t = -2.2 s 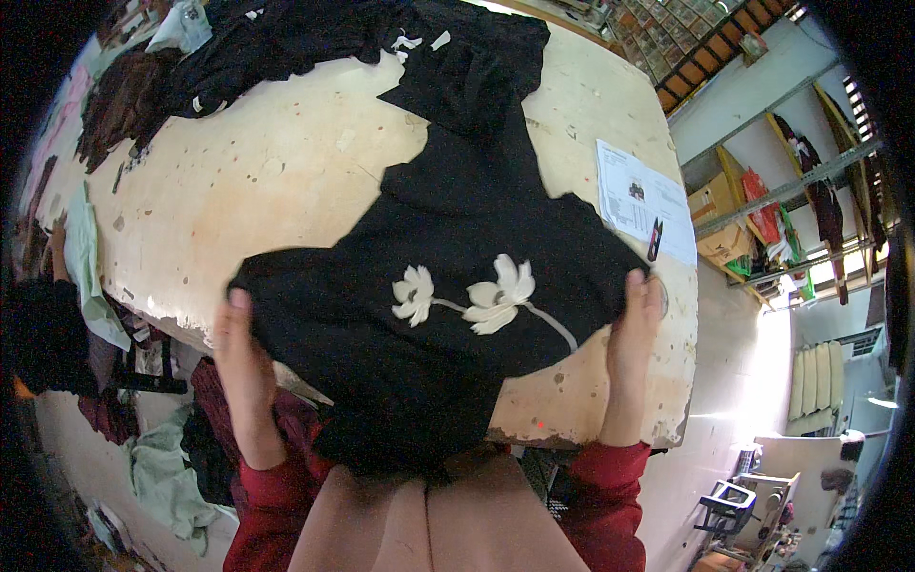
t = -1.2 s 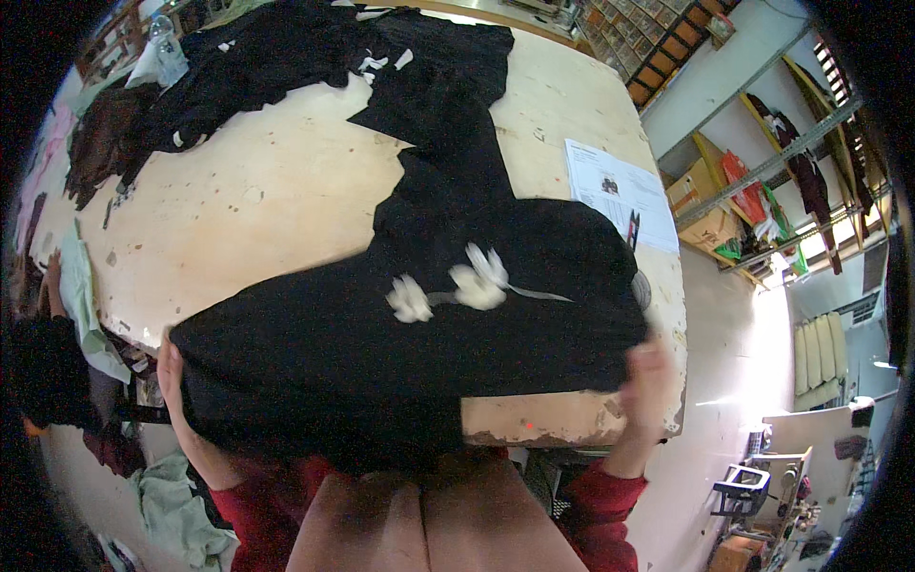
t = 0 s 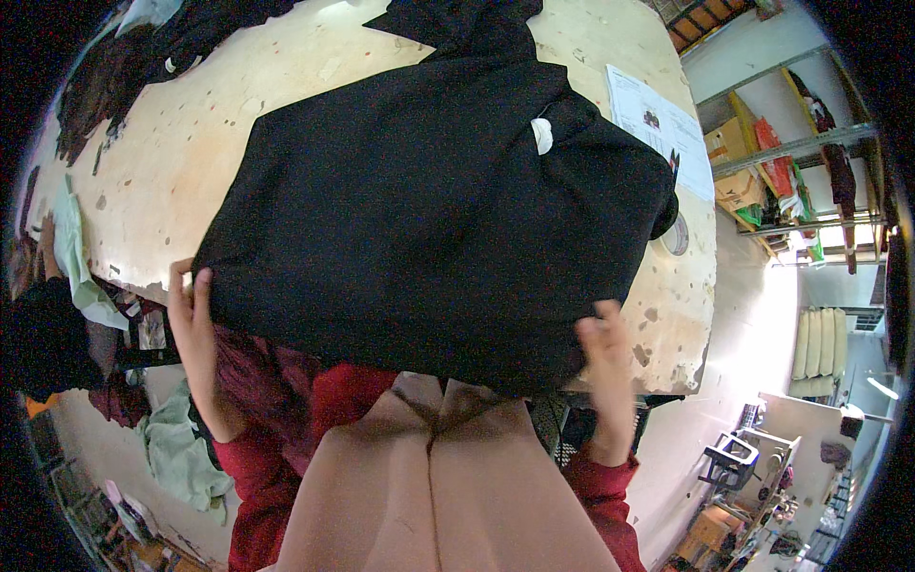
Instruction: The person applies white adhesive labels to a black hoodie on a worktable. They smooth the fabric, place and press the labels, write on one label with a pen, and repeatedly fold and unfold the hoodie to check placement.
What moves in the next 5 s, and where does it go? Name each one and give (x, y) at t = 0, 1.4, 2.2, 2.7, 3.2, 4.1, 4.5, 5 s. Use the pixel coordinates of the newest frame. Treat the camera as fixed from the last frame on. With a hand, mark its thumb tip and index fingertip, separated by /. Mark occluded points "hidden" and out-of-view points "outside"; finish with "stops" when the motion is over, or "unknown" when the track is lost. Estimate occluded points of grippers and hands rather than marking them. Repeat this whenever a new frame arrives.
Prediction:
black garment with white flowers: (436, 229) (448, 216) (423, 196) (425, 192) (478, 181) (520, 200) (510, 201) (475, 268)
left hand: (208, 267)/(203, 261) (249, 292)/(244, 291) (217, 267)/(217, 244) (249, 273)/(262, 245) (363, 253)/(388, 203) (321, 191)/(330, 162) (298, 185)/(312, 155) (244, 312)/(246, 291)
right hand: (573, 319)/(580, 309) (652, 272)/(645, 266) (698, 252)/(690, 244) (675, 257)/(691, 240) (582, 383)/(576, 358) (762, 441)/(769, 422) (755, 445)/(755, 431) (640, 436)/(640, 405)

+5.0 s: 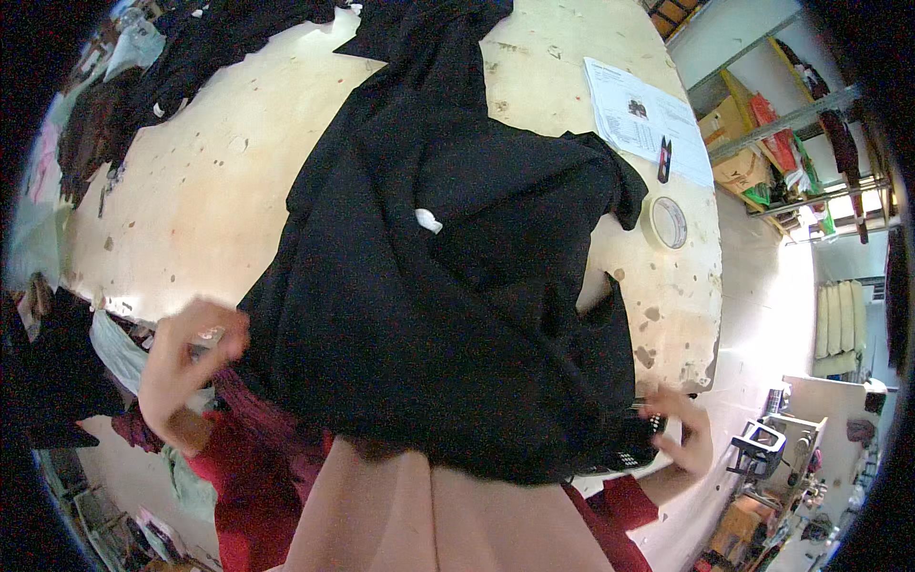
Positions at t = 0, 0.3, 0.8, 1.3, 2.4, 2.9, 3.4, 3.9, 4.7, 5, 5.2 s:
black garment with white flowers: (450, 286) (444, 276) (484, 263) (496, 266) (466, 275) (405, 221) (422, 241) (435, 272) (451, 279) (437, 260) (489, 300)
left hand: (239, 346)/(240, 326) (389, 145)/(426, 140) (393, 104)/(389, 107) (376, 76)/(367, 90) (421, 184)/(426, 146) (481, 331)/(513, 327) (326, 99)/(372, 99) (366, 232)/(355, 206) (501, 350)/(497, 334) (526, 356)/(566, 303) (510, 261)/(531, 225)
right hand: (645, 440)/(644, 407) (537, 299)/(573, 258) (719, 363)/(703, 377) (720, 354)/(707, 371) (607, 209)/(600, 196) (468, 25)/(489, 21) (428, 70)/(410, 75) (598, 223)/(592, 218) (509, 354)/(527, 323) (587, 377)/(579, 360) (828, 239)/(842, 202)

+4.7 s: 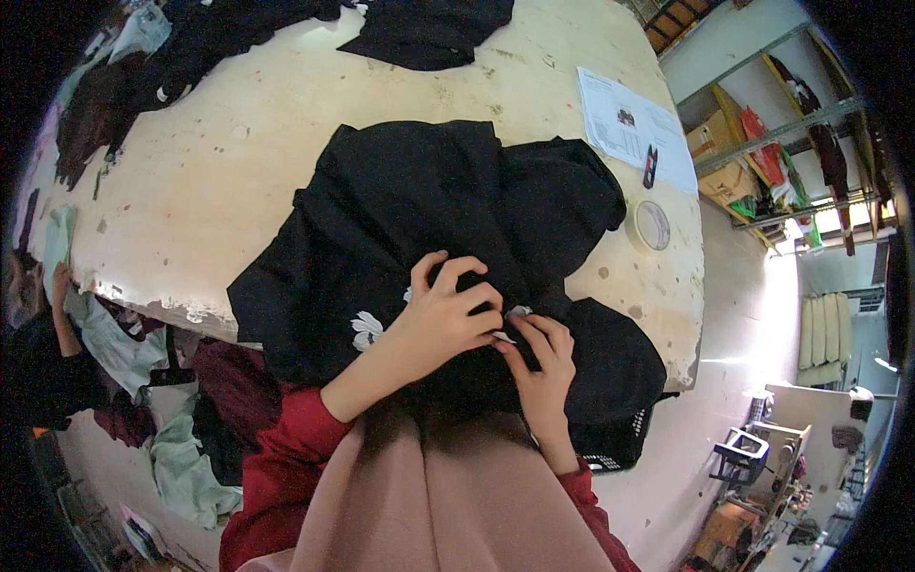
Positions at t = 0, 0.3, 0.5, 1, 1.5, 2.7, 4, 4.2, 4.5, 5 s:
black garment with white flowers: (443, 272) (433, 247) (483, 282) (463, 280) (447, 274) (450, 271) (453, 268) stops
white adhesive label: hidden hidden hidden hidden hidden (472, 242) (546, 163) (512, 162) (466, 147) (460, 157)
left hand: (489, 342)/(486, 326) (515, 344)/(554, 292) (502, 253)/(522, 220) (474, 297)/(504, 255) (431, 212)/(455, 233) (466, 218)/(466, 143) (452, 242)/(452, 197) (485, 214)/(472, 147) (471, 181)/(464, 163) (464, 169)/(465, 169)
right hand: (497, 348)/(515, 316) (574, 362)/(567, 343) (803, 230)/(815, 193) (506, 204)/(503, 176) (439, 243)/(431, 197) (506, 210)/(492, 151) (558, 152)/(542, 169) (543, 157)/(530, 173) (511, 176)/(519, 150) (515, 195)/(537, 129)

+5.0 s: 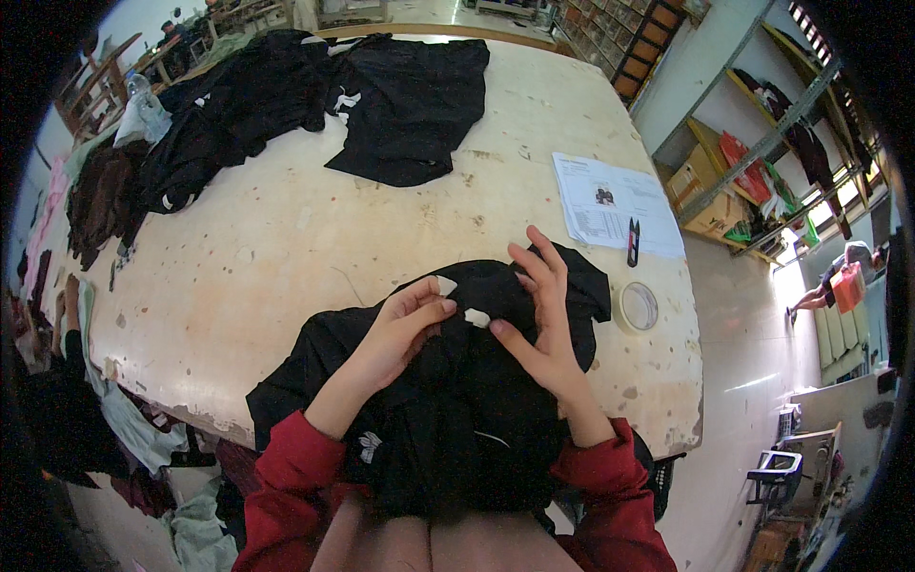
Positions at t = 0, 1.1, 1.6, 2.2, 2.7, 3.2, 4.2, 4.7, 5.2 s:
white adhesive label: (445, 286) (454, 306) (468, 328) (476, 320) (471, 320) (452, 298) (460, 275) stops
left hand: (449, 298)/(451, 297) (472, 313)/(471, 287) (477, 338)/(459, 298) (465, 326)/(466, 305) (462, 330)/(458, 317) (449, 302)/(448, 294) (472, 333)/(460, 319) (465, 327)/(457, 315) (467, 328)/(457, 316)
right hand: (497, 319)/(510, 255) (512, 304)/(507, 301) (481, 330)/(488, 293) (490, 325)/(483, 307) (478, 328)/(480, 319) (524, 284)/(480, 295) (489, 316)/(512, 306) (480, 322)/(513, 299) (476, 325)/(502, 307)

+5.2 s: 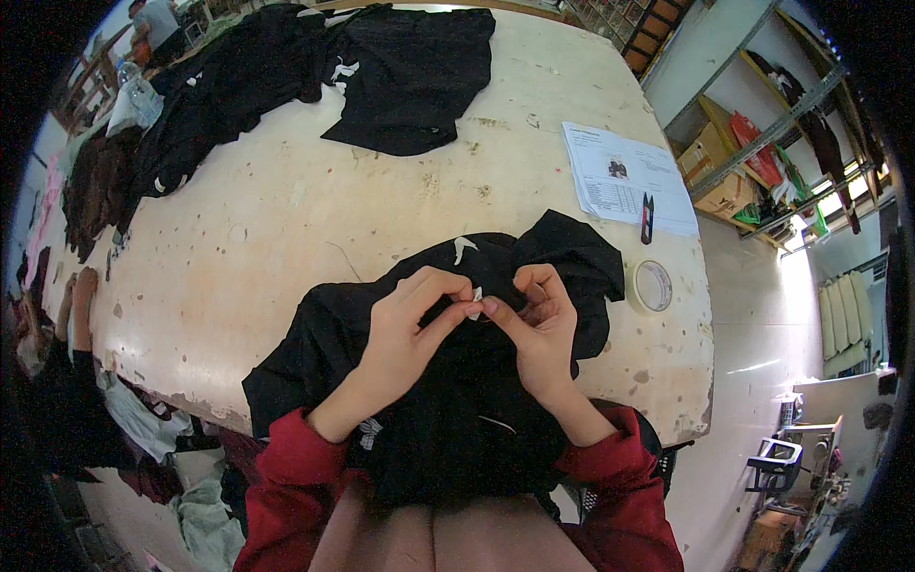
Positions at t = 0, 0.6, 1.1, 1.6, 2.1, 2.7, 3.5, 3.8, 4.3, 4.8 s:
black garment with white flowers: (455, 372) (454, 372) (455, 371) (455, 373) (454, 372) (454, 377) (438, 372) (491, 410) (644, 484) hidden
white adhesive label: (476, 300) (470, 296) (485, 306) (469, 304) (480, 301) (475, 265) (468, 225) hidden hidden hidden
left hand: (473, 307)/(463, 294) (474, 308)/(457, 293) (474, 307)/(445, 300) (482, 319)/(463, 280) (477, 314)/(475, 287) (472, 305)/(474, 285) (380, 386)/(327, 336) (426, 449)/(438, 383) (408, 334)/(428, 320) (418, 146)/(414, 106)
right hand: (483, 304)/(511, 285) (486, 303)/(527, 281) (493, 292)/(518, 257) (480, 304)/(513, 276) (488, 303)/(520, 278) (484, 301)/(490, 284) (492, 296)/(521, 255) (474, 466)/(492, 396) (679, 513)/(695, 509) (632, 311)/(639, 293)

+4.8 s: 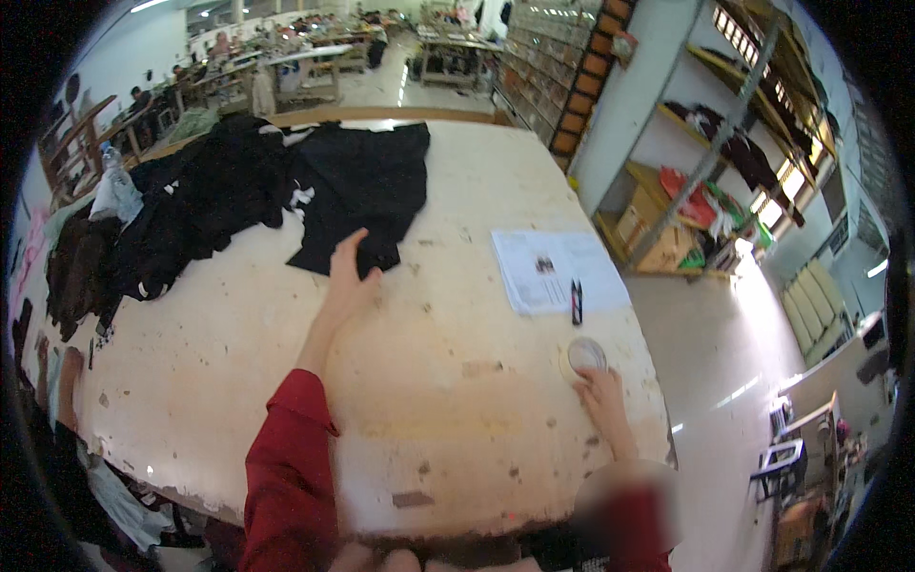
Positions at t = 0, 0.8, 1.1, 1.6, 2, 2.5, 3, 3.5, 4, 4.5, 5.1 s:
black garment with neck label: (357, 189) (377, 244) (391, 264) (399, 277) (390, 386) (380, 463) (408, 86) (353, 279) (362, 336) (379, 375) (380, 402)
roll of masking tape: (585, 357) (606, 342) stops
left hand: (373, 271)/(367, 234) (420, 405)/(442, 387) (361, 371)/(363, 344) (403, 356)/(395, 337) (291, 501)/(275, 459) (307, 491)/(283, 475) (132, 125)/(153, 78) (210, 399)/(226, 375) (320, 476)/(306, 436) (323, 469)/(297, 436) (343, 474)/(306, 442)
right hand: (580, 388)/(585, 371) (433, 399)/(457, 340) (587, 382)/(569, 358) (586, 425)/(604, 379) (621, 486)/(625, 452) (481, 501)/(505, 478) (664, 169)/(659, 138) (539, 364)/(531, 351) (509, 460)/(491, 444) (485, 461)/(507, 421) (454, 467)/(481, 422)

